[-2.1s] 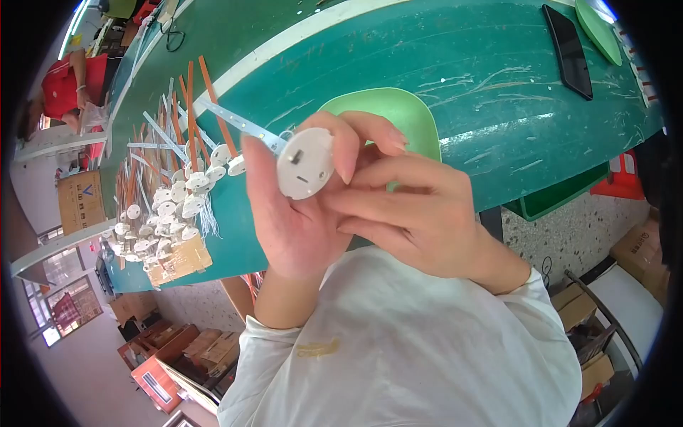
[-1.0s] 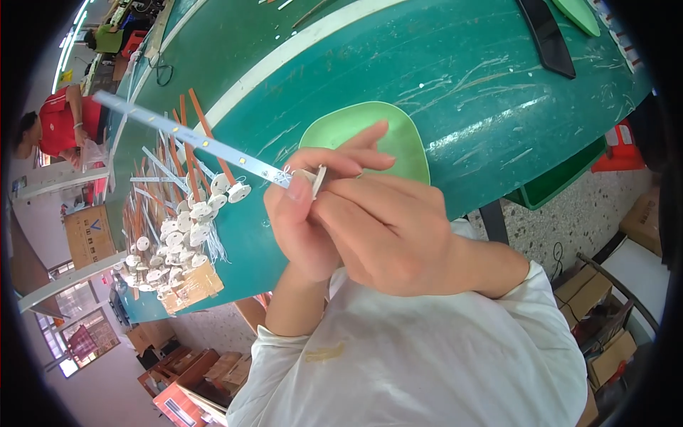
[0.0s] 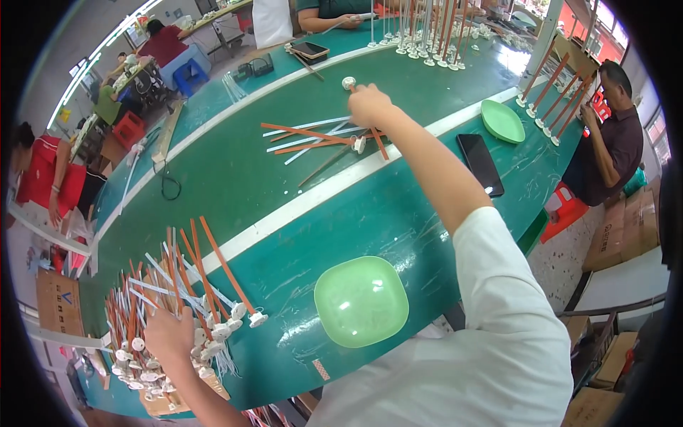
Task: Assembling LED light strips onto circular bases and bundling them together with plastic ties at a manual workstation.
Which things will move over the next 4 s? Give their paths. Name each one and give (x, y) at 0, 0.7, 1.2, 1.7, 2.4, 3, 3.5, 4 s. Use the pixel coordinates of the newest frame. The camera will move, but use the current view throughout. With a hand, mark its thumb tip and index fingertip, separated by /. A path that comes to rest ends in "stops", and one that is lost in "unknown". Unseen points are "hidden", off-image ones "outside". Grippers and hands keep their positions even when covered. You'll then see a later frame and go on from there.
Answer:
LED strip with round white base: hidden (342, 230) (299, 292) (292, 291) (262, 303) (255, 298) (270, 296) (289, 297)
left hand: (184, 307)/(165, 320) (320, 325)/(343, 310) (312, 343)/(350, 324) (313, 346)/(337, 326) (305, 343)/(315, 326) (298, 332)/(311, 316) (265, 318)/(305, 293) (301, 314)/(327, 284)
right hand: (357, 109)/(354, 104) (351, 267)/(354, 264) (346, 348)/(344, 340) (343, 343)/(338, 338) (356, 323)/(343, 316) (359, 313)/(356, 313) (355, 326)/(350, 321) (359, 306)/(357, 304)

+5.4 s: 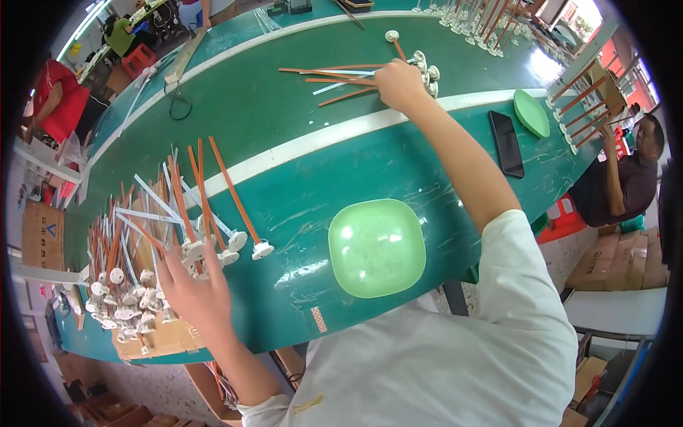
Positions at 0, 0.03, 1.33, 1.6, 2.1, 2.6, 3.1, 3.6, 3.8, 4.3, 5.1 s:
LED strip with round white base: (357, 74) (356, 73) (286, 268) (290, 276) (226, 279) (232, 275) (235, 267) (239, 263) (240, 263) (262, 263) (274, 264)
left hand: (205, 246)/(185, 254) (207, 249)/(186, 256) (289, 318)/(339, 310) (304, 331)/(347, 317) (242, 329)/(285, 304) (249, 325)/(292, 306) (256, 322)/(295, 301) (257, 314)/(299, 300) (258, 314)/(300, 300) (272, 313)/(314, 300) (288, 314)/(342, 291)
right hand: (388, 85)/(387, 83) (386, 85)/(385, 83) (338, 319)/(334, 323) (341, 333)/(340, 333) (361, 321)/(360, 301) (346, 329)/(337, 316) (357, 326)/(347, 324) (363, 319)/(355, 314) (370, 319)/(359, 317) (365, 322)/(361, 322) (354, 337)/(354, 333)

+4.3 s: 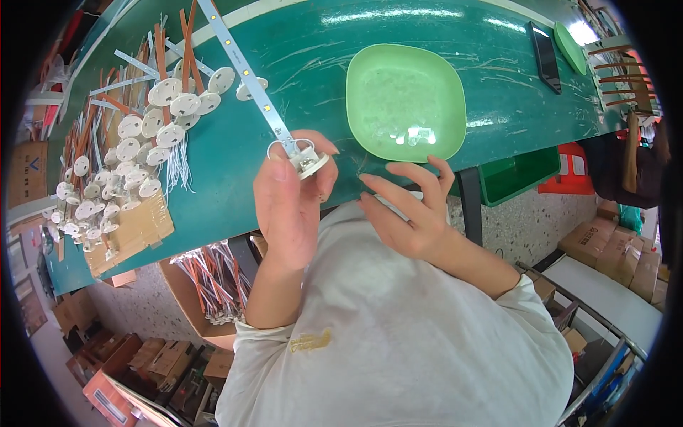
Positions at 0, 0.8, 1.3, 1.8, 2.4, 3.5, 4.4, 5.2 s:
LED strip with round white base: (252, 83) (274, 58) (271, 37) (276, 48) (265, 43) (314, 37) (366, 47) hidden
left hand: (253, 155)/(319, 145) (279, 136)/(370, 114) (254, 95)/(346, 53) (255, 94)/(340, 60) (239, 100)/(326, 63) (329, 108)/(391, 97) (315, 95)/(418, 95) (114, 126)/(131, 133)
right hand: (378, 201)/(374, 199) (372, 206)/(376, 194) (394, 171)/(402, 154) (398, 196)/(398, 180) (427, 206)/(437, 196) (388, 140)/(394, 131) (408, 191)/(423, 165) (561, 169)/(564, 164)

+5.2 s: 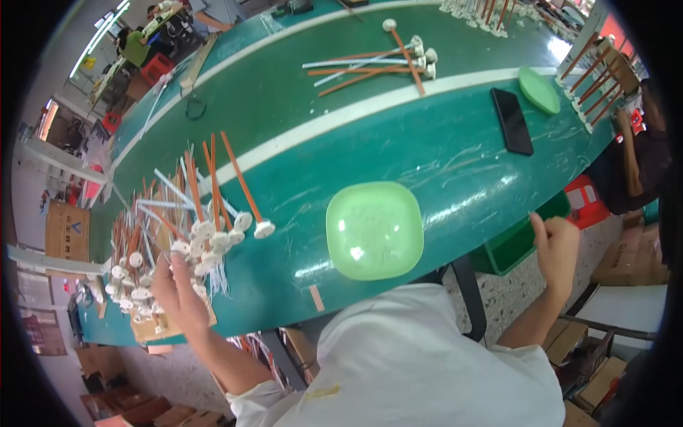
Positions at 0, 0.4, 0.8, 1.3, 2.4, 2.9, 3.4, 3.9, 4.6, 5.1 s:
LED strip with round white base: (408, 58) (408, 58) (411, 53) (337, 148) (304, 172) (244, 188) (240, 208) (236, 202) (235, 219) (247, 237)
left hand: (174, 253)/(185, 255) (178, 232)/(162, 239) (188, 297)/(181, 295) (279, 256)/(247, 235) (336, 276)/(340, 253) (300, 276)/(307, 249) (296, 274)/(297, 252) (297, 273)/(294, 249) (282, 268)/(289, 242) (291, 253)/(329, 230)
right hand: (541, 231)/(543, 225) (470, 101)/(473, 99) (410, 52)/(414, 49) (395, 98)/(392, 95) (356, 289)/(354, 282) (362, 259)/(351, 239) (380, 247)/(377, 244) (426, 154)/(422, 144) (409, 176)/(405, 172) (344, 261)/(347, 258)

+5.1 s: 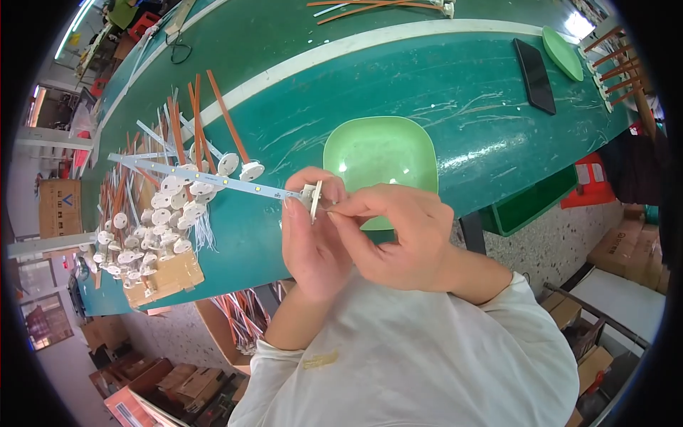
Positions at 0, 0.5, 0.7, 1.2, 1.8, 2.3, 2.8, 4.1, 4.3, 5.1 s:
LED strip with round white base: (226, 183) (240, 177) (257, 172) (240, 216) (197, 175) hidden hidden hidden hidden hidden
LED strip with round white base: outside outside outside outside outside outside (372, 35) (275, 119) (257, 114) (266, 109)
left hand: (278, 200)/(326, 172) (284, 217)/(334, 194) (293, 228)/(352, 218) (302, 248)/(351, 223) (259, 209)/(286, 195) (151, 188)/(128, 195) (347, 234)/(325, 169) (331, 207)/(356, 200) (302, 201)/(334, 193) (299, 199)/(333, 197)
right hand: (344, 210)/(349, 206) (330, 237)/(337, 225) (333, 259)/(339, 241) (350, 247)/(347, 246) (352, 227)/(360, 209) outside (401, 103)/(402, 101) (401, 166)/(396, 156) (432, 100)/(423, 92) (432, 99)/(426, 98)

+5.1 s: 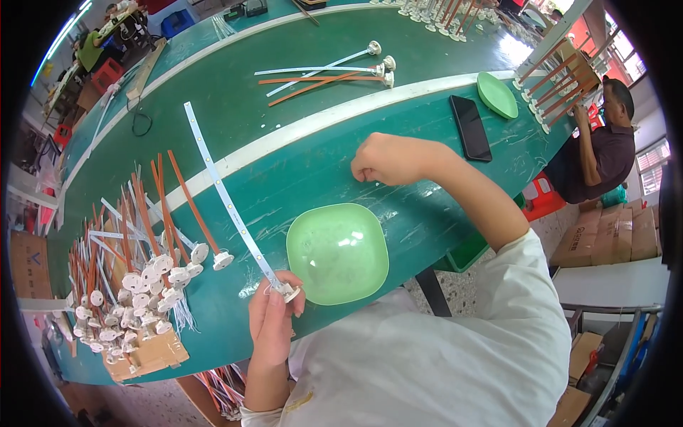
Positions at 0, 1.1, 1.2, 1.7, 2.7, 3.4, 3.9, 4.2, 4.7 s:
LED strip with round white base: (228, 205) (260, 279) (244, 279) (213, 245) hidden hidden hidden hidden hidden
LED strip with round white base: (322, 83) (322, 83) (322, 83) (322, 83) (335, 88) (268, 234) (257, 242) (230, 233) (229, 227)
left hand: (272, 291)/(298, 282) (293, 300)/(327, 261) (295, 297)/(324, 260) (281, 305)/(309, 273) (186, 311)/(188, 302) (287, 310)/(322, 288) (295, 351)/(322, 325) (275, 326)/(296, 305) (262, 310)/(292, 299)
right hand: (372, 175)/(367, 175) (331, 295)/(328, 295) (328, 292)/(324, 290) (302, 303)/(304, 295) (338, 122)/(335, 123) (316, 315)/(318, 307) (326, 338)/(321, 335) (320, 294)/(312, 281) (323, 249)/(318, 244)

